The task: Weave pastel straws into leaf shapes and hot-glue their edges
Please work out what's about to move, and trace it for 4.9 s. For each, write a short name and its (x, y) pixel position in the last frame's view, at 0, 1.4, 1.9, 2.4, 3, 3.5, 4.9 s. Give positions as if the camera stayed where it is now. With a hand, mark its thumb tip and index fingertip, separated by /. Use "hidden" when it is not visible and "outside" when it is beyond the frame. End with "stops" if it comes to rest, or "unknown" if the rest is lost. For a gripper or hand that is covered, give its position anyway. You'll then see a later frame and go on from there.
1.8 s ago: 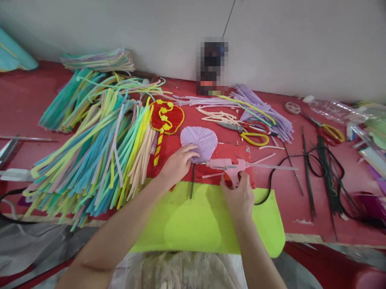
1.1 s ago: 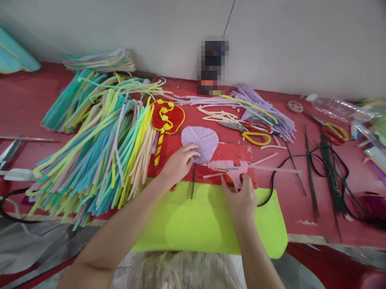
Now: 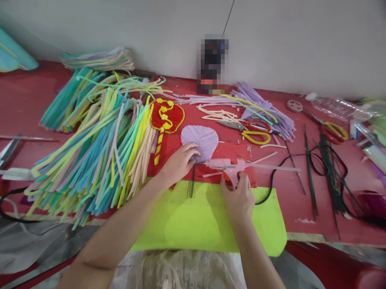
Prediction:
pink hot glue gun: (232, 168) (234, 168) (234, 168) (234, 169) (236, 169) (238, 169) (243, 169)
right hand: (224, 177)/(235, 173) (226, 178)/(236, 174) (226, 178)/(236, 173) (227, 178)/(237, 175) (228, 179)/(238, 175) (229, 180)/(240, 175) (234, 179)/(244, 175)

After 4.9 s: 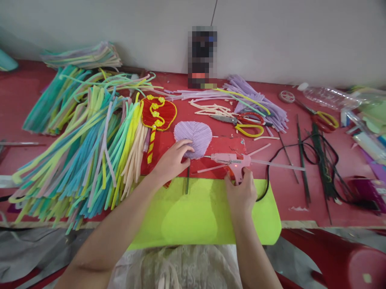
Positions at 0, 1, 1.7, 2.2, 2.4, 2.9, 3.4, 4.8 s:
right hand: (228, 173)/(238, 169) (229, 172)/(238, 166) (229, 171)/(239, 166) (229, 172)/(239, 165) (230, 172)/(239, 165) (231, 171)/(239, 165) (232, 170)/(240, 164) (235, 169)/(243, 162)

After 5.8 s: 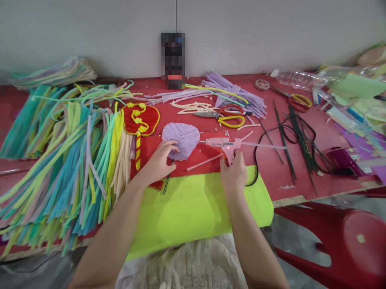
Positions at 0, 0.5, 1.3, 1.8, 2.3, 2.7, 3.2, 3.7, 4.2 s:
pink hot glue gun: (228, 146) (228, 145) (227, 142) (228, 140) (227, 139) (226, 137) (227, 137) (226, 135) (233, 134)
right hand: (224, 158)/(231, 152) (224, 157)/(231, 150) (225, 154)/(232, 146) (225, 152)/(231, 145) (225, 150)/(231, 143) (224, 149)/(230, 142) (225, 149)/(230, 142) (224, 147)/(229, 141) (224, 142)/(235, 139)

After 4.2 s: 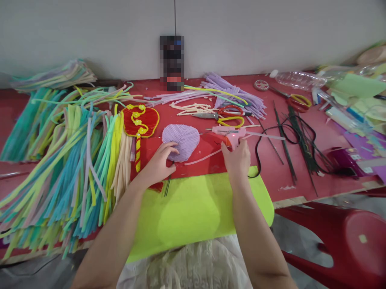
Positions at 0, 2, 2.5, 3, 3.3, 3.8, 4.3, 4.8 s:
lavender woven leaf with wire stem: (181, 141) (173, 144) stops
long pink pipe cleaner: (220, 151) hidden (237, 152) (221, 156) (219, 155) stops
left hand: (173, 164)/(179, 155) (176, 172)/(176, 159) (173, 173)/(175, 160) (178, 171)/(176, 161) (179, 169)/(178, 163) stops

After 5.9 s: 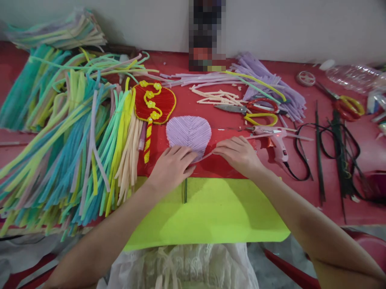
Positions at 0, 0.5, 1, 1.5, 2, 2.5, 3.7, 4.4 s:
long pink pipe cleaner: (238, 141) (238, 140) (238, 140) (236, 137) (235, 135) stops
right hand: (219, 151)/(213, 152) (220, 150)/(212, 152) (220, 149)/(211, 152) (217, 147)/(209, 150) (217, 146)/(208, 148) (216, 146)/(208, 148) (215, 149)/(207, 148) (211, 149)/(208, 150)

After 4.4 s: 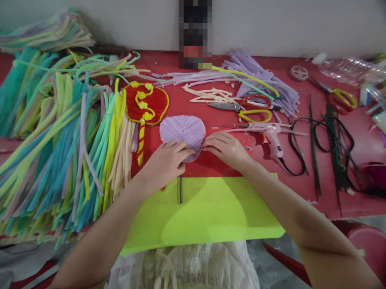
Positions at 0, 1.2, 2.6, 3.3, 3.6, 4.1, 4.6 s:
lavender woven leaf with wire stem: (183, 135) (183, 135) (182, 136) (182, 136) (182, 137) (188, 137) (192, 137)
long pink pipe cleaner: (229, 131) (227, 131) (227, 131) (228, 130) (229, 130) (230, 135) (230, 142)
left hand: (182, 162)/(194, 153) (182, 162)/(192, 155) (181, 163)/(190, 155) (180, 168)/(187, 156) (179, 173)/(177, 149) (175, 169)/(176, 141) (169, 166)/(177, 137)
right hand: (205, 148)/(203, 149) (203, 148)/(197, 146) (204, 146)/(198, 145) (203, 146)/(198, 145) (205, 147)/(200, 144) (217, 147)/(211, 143) (220, 150)/(216, 147)

